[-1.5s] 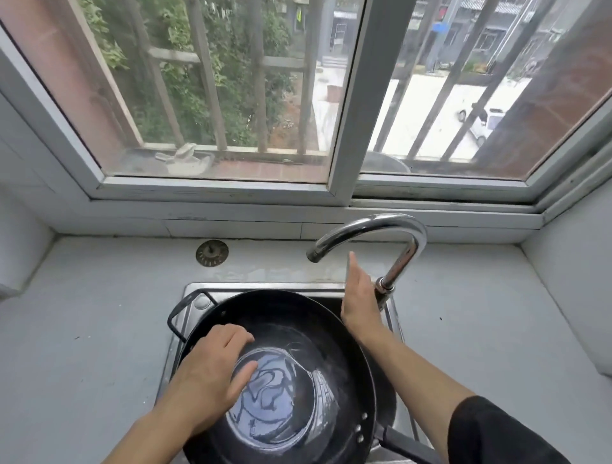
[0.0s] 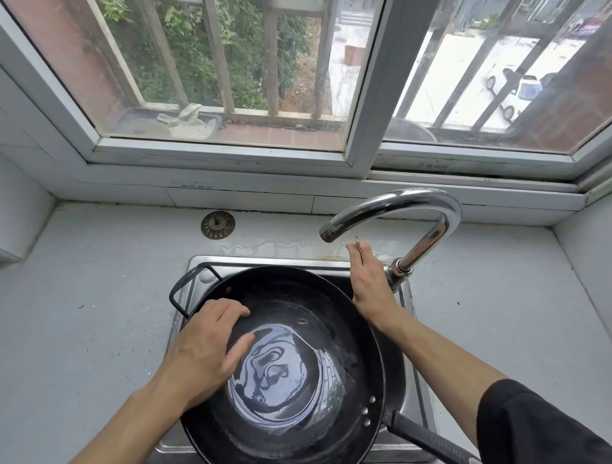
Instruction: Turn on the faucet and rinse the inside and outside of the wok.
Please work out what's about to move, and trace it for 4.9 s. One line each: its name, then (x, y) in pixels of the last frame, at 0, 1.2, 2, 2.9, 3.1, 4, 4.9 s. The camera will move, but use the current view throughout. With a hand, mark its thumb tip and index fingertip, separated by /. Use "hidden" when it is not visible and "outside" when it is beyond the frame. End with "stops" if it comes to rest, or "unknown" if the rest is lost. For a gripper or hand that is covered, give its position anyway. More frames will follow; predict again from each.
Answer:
black wok: (282, 371) (282, 371) (279, 370) (276, 369) (275, 370) (219, 341) (300, 356)
chrome faucet lever: (360, 247) (359, 263) (359, 263) (359, 263) (359, 263) (359, 263) hidden
left hand: (252, 335)/(249, 316) (239, 351)/(236, 330) (183, 315)/(235, 270) (180, 328)/(240, 282) (176, 331)/(238, 279) (84, 356)/(128, 298) (179, 362)/(213, 309)
right hand: (369, 293)/(351, 248) (362, 324)/(363, 283) (383, 447)/(380, 387) (408, 438)/(382, 382) (404, 423)/(379, 374) (356, 335)/(330, 305) (454, 359)/(414, 321)

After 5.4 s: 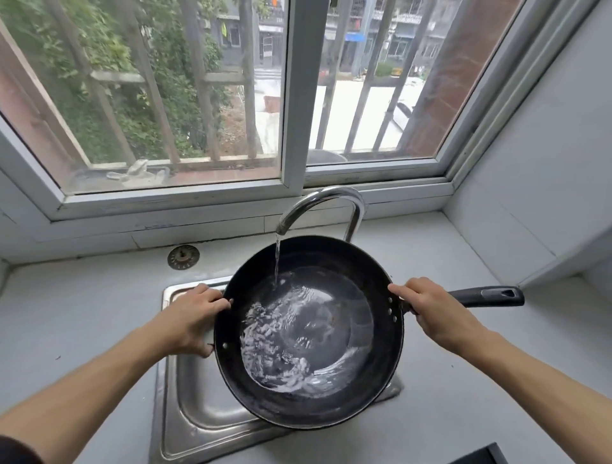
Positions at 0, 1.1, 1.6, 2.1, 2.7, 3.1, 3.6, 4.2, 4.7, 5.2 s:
black wok: (309, 331) (331, 323) (337, 323) (329, 308) (290, 279) (261, 272) (233, 277) (204, 283) (226, 270) (250, 258)
left hand: (208, 355)/(228, 314) (249, 333)/(263, 300) (260, 335)/(272, 298) (257, 317)/(262, 278) (206, 291)/(212, 256) (175, 289)/(178, 253) (128, 304)/(142, 257) (76, 317)/(103, 262) (110, 304)/(129, 255) (150, 289)/(159, 248)
right hand: (431, 311)/(392, 287) (467, 326)/(421, 296) (469, 318)/(419, 298) (466, 341)/(415, 298) (410, 309)/(375, 277) (375, 301)/(347, 272) (342, 294)/(320, 268) (318, 297)/(297, 270) (326, 282)/(313, 262) (357, 278)/(336, 255)

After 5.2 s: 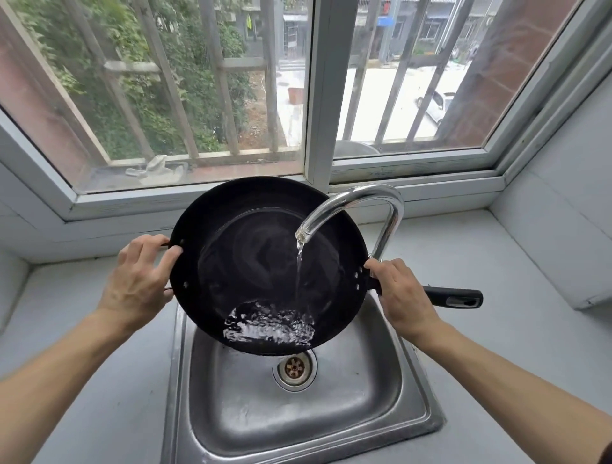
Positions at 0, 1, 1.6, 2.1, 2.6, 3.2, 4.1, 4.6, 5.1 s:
black wok: (269, 266) (300, 259) (337, 283) (364, 319) (372, 358) (284, 341) (208, 285) (236, 270) (287, 273)
left hand: (162, 297)/(170, 253) (201, 271)/(207, 240) (257, 292)/(252, 260) (279, 335)/(282, 292) (286, 367)/(292, 322) (194, 357)/(205, 308) (71, 313)/(93, 259) (109, 289)/(123, 240) (189, 299)/(190, 256)
right hand: (392, 291)/(367, 264) (429, 297)/(401, 267) (491, 331)/(434, 283) (546, 368)/(462, 306) (520, 352)/(458, 323) (412, 331)/(371, 294) (337, 303)/(312, 274) (354, 309)/(335, 279) (418, 299)/(389, 275)

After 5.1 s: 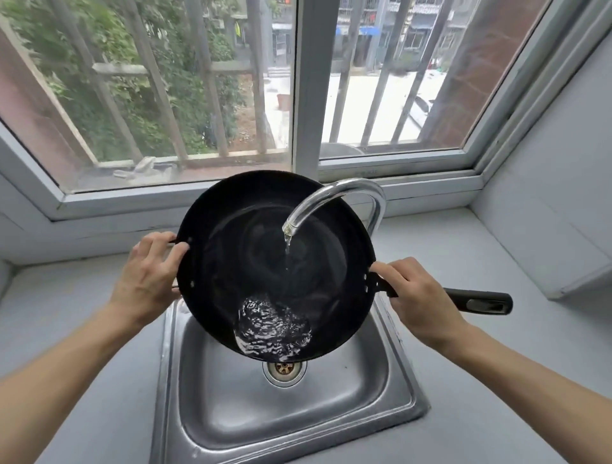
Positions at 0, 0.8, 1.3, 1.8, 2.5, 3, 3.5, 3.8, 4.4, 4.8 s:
black wok: (275, 267) (279, 344) (262, 354) (263, 366) (261, 345) (260, 339) (264, 339) (271, 330) (291, 327) (314, 327)
left hand: (180, 295)/(180, 252) (176, 370)/(190, 322) (143, 355)/(155, 345) (135, 343)/(151, 334) (137, 358)/(137, 336) (131, 349)/(142, 326) (150, 338)/(159, 320) (166, 324)/(176, 307) (195, 310)/(206, 294) (220, 301)/(231, 284)
right hand: (401, 288)/(373, 266) (409, 310)/(380, 300) (393, 334)/(366, 319) (392, 341)/(375, 328) (384, 325)/(372, 302) (380, 319)/(368, 293) (378, 322)/(355, 288) (377, 321)/(358, 289) (390, 328)/(374, 294) (415, 338)/(401, 302)

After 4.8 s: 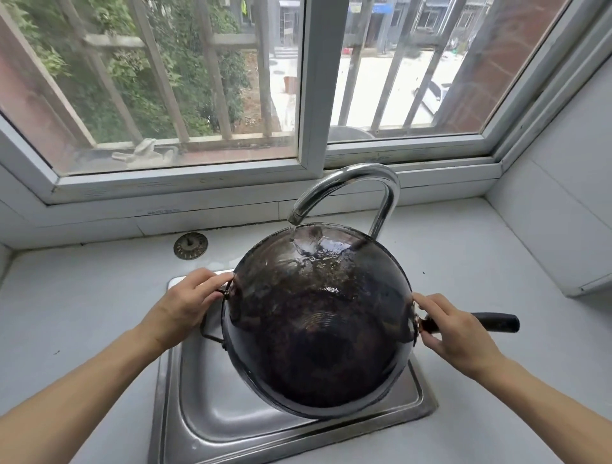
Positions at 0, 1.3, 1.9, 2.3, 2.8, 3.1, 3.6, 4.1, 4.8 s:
black wok: (318, 320) (264, 303) (244, 291) (264, 287) (294, 280) (305, 283) (306, 284) (269, 285) (275, 290)
left hand: (220, 291)/(232, 274) (158, 290)/(168, 273) (139, 287)/(149, 272) (164, 275)/(173, 261) (199, 260)/(212, 245) (211, 261)/(221, 247) (212, 264)/(222, 249) (168, 269)/(183, 251) (179, 262)/(195, 249)
right hand: (424, 334)/(411, 296) (373, 303)/(356, 267) (351, 282)/(331, 251) (367, 288)/(350, 253) (392, 290)/(381, 259) (404, 297)/(393, 265) (409, 298)/(397, 264) (372, 288)/(355, 253) (379, 290)/(359, 256)

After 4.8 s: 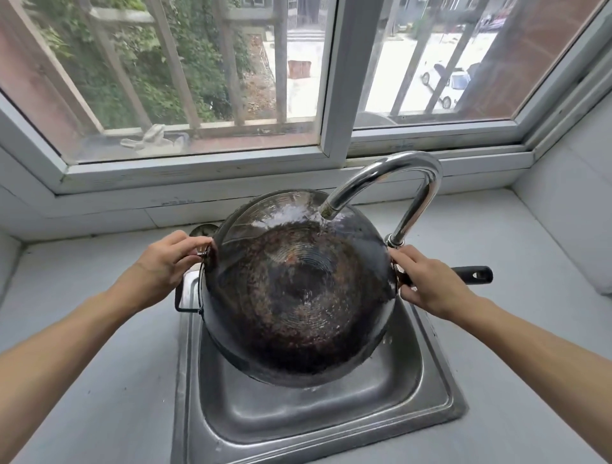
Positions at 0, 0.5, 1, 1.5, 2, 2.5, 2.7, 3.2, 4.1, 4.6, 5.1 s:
black wok: (298, 287) (301, 281) (306, 277) (312, 277) (333, 299) (301, 327) (294, 326) (266, 338) (291, 309) (295, 307) (301, 307)
left hand: (197, 257)/(214, 243) (201, 246)/(218, 232) (207, 239)/(224, 226) (214, 241)/(229, 227) (236, 266)/(248, 250) (195, 302)/(206, 283) (181, 305)/(191, 285) (135, 322)/(149, 298) (176, 332)/(187, 331) (186, 335)/(181, 333) (163, 338)/(172, 332)
right hand: (408, 287)/(386, 252) (406, 285)/(386, 247) (410, 289)/(393, 250) (416, 295)/(403, 256) (448, 317)/(428, 274) (420, 332)/(404, 297) (420, 326)/(398, 287) (407, 325)/(379, 285) (415, 335)/(404, 320) (409, 331)/(398, 313) (408, 334)/(397, 312)

